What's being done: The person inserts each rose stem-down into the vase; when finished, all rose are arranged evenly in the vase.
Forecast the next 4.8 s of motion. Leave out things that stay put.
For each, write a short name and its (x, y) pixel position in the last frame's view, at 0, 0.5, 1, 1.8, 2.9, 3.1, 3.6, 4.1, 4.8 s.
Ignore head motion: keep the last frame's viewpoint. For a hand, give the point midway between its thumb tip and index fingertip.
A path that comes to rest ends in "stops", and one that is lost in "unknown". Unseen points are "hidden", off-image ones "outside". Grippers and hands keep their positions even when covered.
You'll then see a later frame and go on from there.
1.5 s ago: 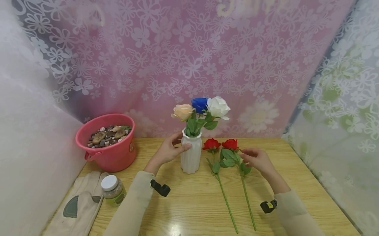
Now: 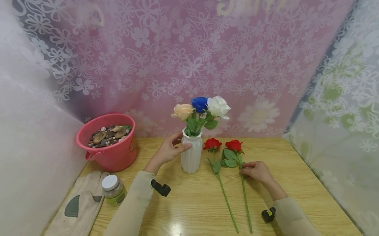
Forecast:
red rose with broad leaves: (241, 169) (244, 168) (249, 157) (255, 136) (263, 115) (259, 114) (243, 111) (222, 115) (202, 123)
right hand: (244, 168) (248, 166) (253, 155) (259, 135) (264, 115) (259, 114) (239, 114) (219, 121) (203, 129)

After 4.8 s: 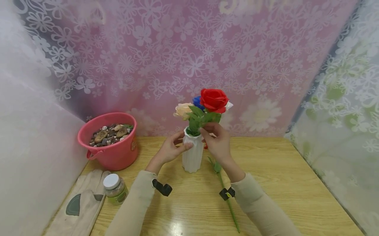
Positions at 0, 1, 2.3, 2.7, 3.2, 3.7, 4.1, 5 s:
red rose with broad leaves: (204, 122) (194, 122) stops
right hand: (205, 128) (196, 126) (197, 133) (216, 136) (227, 144) (228, 158) (226, 169) (222, 176)

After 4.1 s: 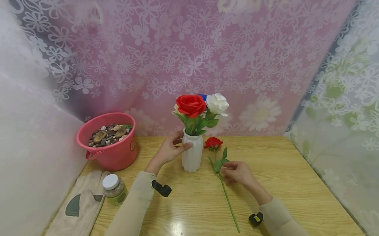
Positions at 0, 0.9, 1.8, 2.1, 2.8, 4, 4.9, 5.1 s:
red rose with narrow leaves: (219, 172) (219, 172) (225, 158) (231, 149) (249, 126) (244, 113) (231, 109) (220, 113)
right hand: (226, 168) (222, 176) (229, 157) (235, 147) (247, 128) (239, 112) (225, 113) (216, 118)

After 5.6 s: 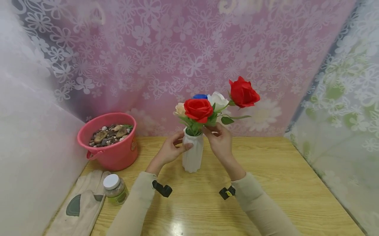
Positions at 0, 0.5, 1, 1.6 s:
red rose with narrow leaves: (216, 114) (220, 112) (213, 117) (210, 122)
right hand: (208, 128) (214, 120) (209, 123) (205, 130)

